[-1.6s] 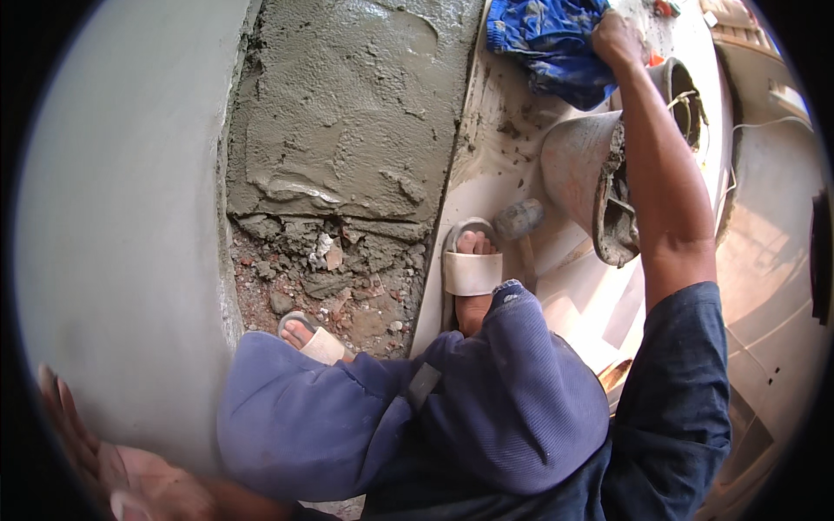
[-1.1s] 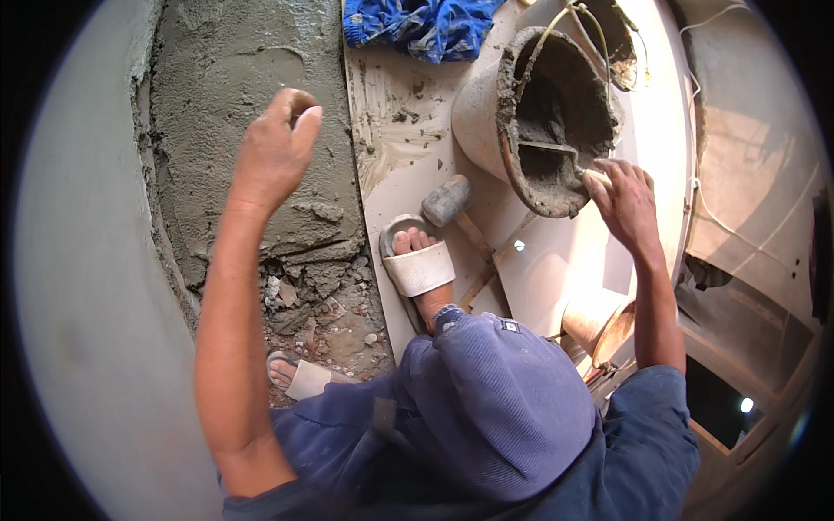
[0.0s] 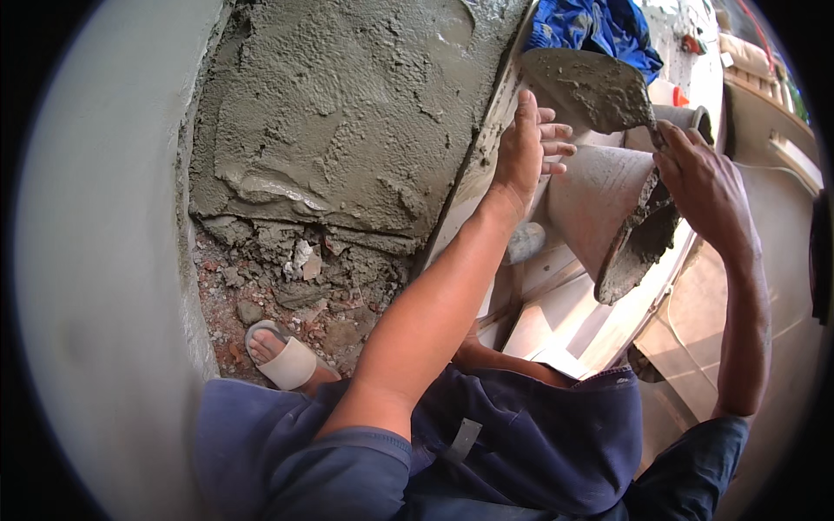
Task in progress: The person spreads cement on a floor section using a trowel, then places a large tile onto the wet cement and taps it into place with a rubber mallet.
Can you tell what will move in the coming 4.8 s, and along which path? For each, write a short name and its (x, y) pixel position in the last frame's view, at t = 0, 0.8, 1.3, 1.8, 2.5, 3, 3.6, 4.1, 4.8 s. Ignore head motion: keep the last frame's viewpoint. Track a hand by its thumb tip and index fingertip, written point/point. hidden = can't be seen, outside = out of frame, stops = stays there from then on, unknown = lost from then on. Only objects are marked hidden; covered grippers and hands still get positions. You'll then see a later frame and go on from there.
wooden-handled trowel: (610, 98) (562, 70) (552, 85) (531, 140) (502, 233) (574, 76) (557, 103) (525, 188) (491, 233)
left hand: (530, 93)/(547, 116) (557, 125)/(531, 76) (553, 136)/(523, 89) (540, 167)/(506, 116) (506, 250)/(477, 211) (566, 113)/(537, 64) (555, 128)/(526, 82) (528, 200)/(498, 158) (496, 250)/(469, 214)
right hand: (670, 160)/(667, 128) (639, 125)/(612, 85) (629, 131)/(601, 93) (620, 166)/(593, 130) (596, 262)/(577, 231) (654, 134)/(641, 96) (625, 134)/(603, 96) (611, 217)/(593, 179) (559, 276)/(545, 239)

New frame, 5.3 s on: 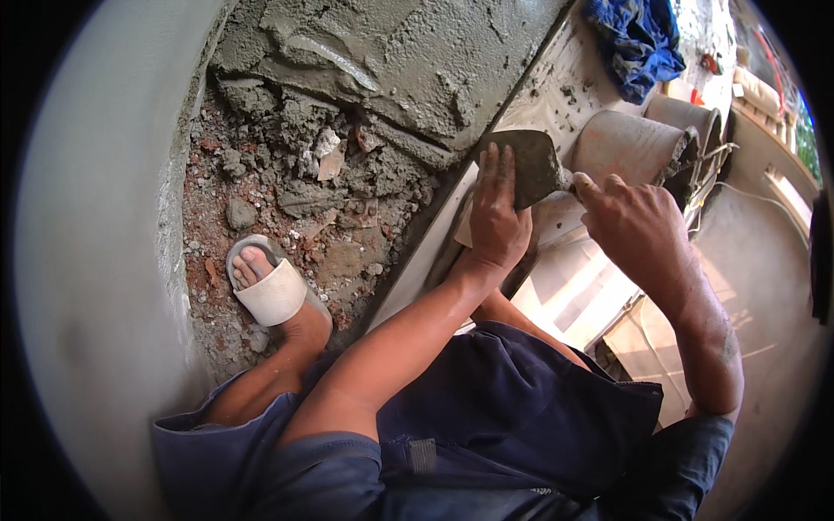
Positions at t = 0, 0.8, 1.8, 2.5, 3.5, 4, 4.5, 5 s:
blue cloth rag: (636, 42) (636, 42) (678, 71) (639, 62) (584, 132) (570, 139) (556, 169) (555, 158)
wooden-handled trowel: (533, 168) (643, 229) stops
left hand: (522, 202)/(501, 154) (535, 181)/(530, 144) (687, 88)/(673, 21) (615, 80)/(623, 92) (565, 198)/(568, 198) (553, 235)/(545, 241) (555, 220)/(547, 228) (561, 208)/(522, 178)
right hand: (595, 224)/(585, 193) (695, 220)/(694, 216) (739, 168)/(740, 160) outside/(584, 8) (513, 83)/(521, 102) (477, 168)/(485, 173) (567, 135)/(560, 130) (574, 142)/(568, 137)

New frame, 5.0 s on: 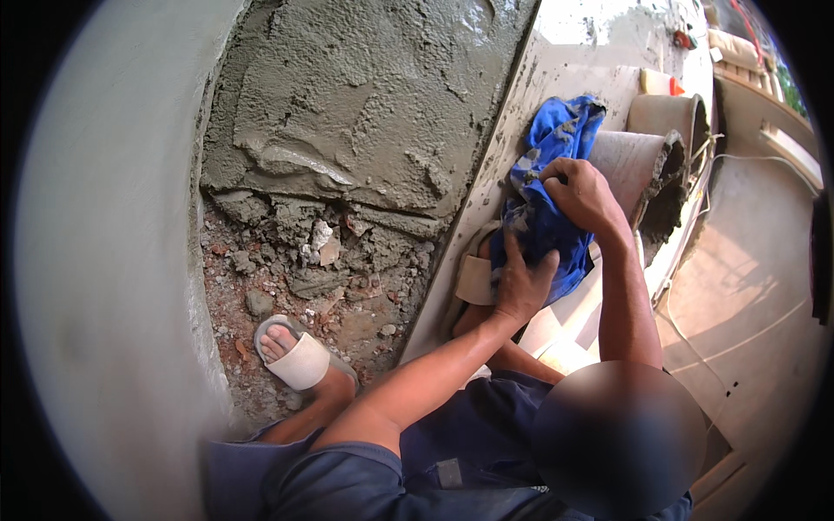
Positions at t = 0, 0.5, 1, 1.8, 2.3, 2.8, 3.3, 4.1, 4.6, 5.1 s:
blue cloth rag: (541, 195) (534, 165) (534, 167) (563, 158) (553, 179) (554, 177) (554, 176) (546, 173) (646, 126) hidden
left hand: (551, 248)/(511, 224) (550, 203)/(555, 209) (539, 198)/(546, 199) (551, 234)/(552, 228) (522, 274)/(526, 263) (549, 263)/(543, 266) (549, 266)/(545, 265) (536, 284)/(533, 285) (684, 162)/(664, 116) (577, 119)/(563, 76)
right hand: (552, 183)/(547, 175) (515, 85)/(521, 91) (512, 90)/(522, 96) (494, 117)/(509, 119) (477, 170)/(490, 171) (483, 149)/(498, 150) (484, 162)/(497, 165) (489, 233)/(492, 224) (783, 133)/(777, 129) unknown

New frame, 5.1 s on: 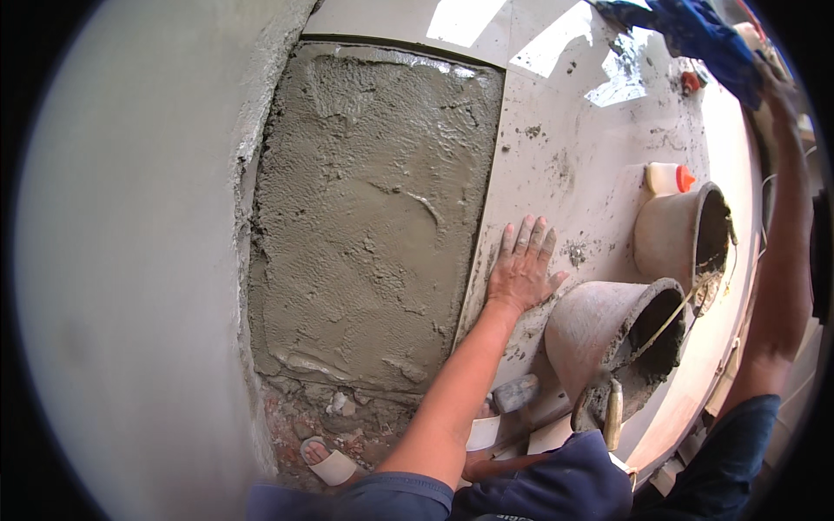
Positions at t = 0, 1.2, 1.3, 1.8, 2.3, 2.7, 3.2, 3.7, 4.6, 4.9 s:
blue cloth rag: hidden (589, 46) (587, 43) (580, 41) (606, 41) stops
wooden-handled trowel: (605, 388) (605, 388) (605, 388) (605, 388) (605, 388) (605, 388) (605, 388) (605, 388) (733, 346) (716, 257)
left hand: (563, 273)/(547, 226) (572, 290)/(552, 238) stops

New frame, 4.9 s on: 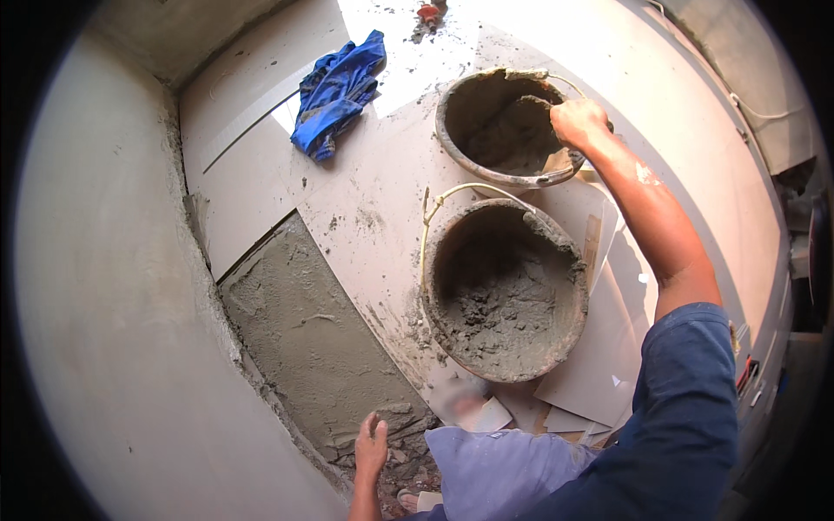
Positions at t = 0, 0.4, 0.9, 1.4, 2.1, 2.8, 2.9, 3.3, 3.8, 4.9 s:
wooden-handled trowel: (532, 115) (526, 132) (532, 130) (514, 151) (505, 146) (327, 367) (323, 366) (323, 371) (327, 362) (312, 355)
left hand: (382, 424)/(372, 415) (360, 422)/(351, 413) (358, 426)/(349, 417) (356, 433)/(348, 424) (350, 444)/(339, 432) outside outside outside outside outside
right hand: (568, 127)/(569, 128) (562, 142)/(565, 144) (563, 139)/(561, 137) (548, 156)/(546, 149) (557, 138)/(568, 155) (374, 377)/(380, 354) (369, 380)/(370, 358) (374, 373)/(363, 360) (354, 348)/(361, 330) (340, 337)/(343, 322)

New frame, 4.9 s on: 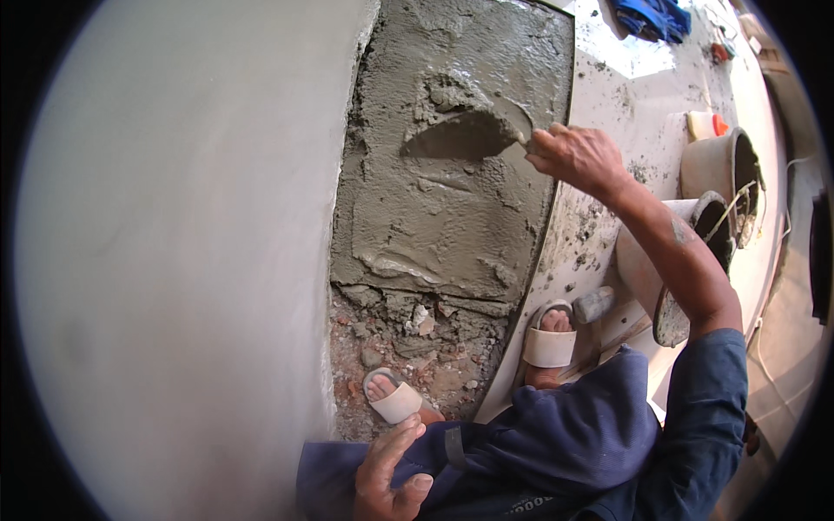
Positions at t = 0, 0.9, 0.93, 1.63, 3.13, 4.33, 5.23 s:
wooden-handled trowel: (472, 135) (501, 38) (495, 36) (510, 65) (509, 158) (417, 153) (453, 236)
left hand: (429, 480)/(408, 428) (424, 474)/(406, 426) (423, 475)/(405, 427) (418, 469)/(400, 419) (443, 507)/(426, 451) (436, 488)/(427, 440) (452, 519)/(435, 469)
right hand: (533, 151)/(551, 143) (529, 66)/(544, 94) (526, 59)/(541, 88) (547, 96)/(570, 99) (554, 186)/(575, 185) (459, 169)/(477, 171) (499, 283)/(512, 271)

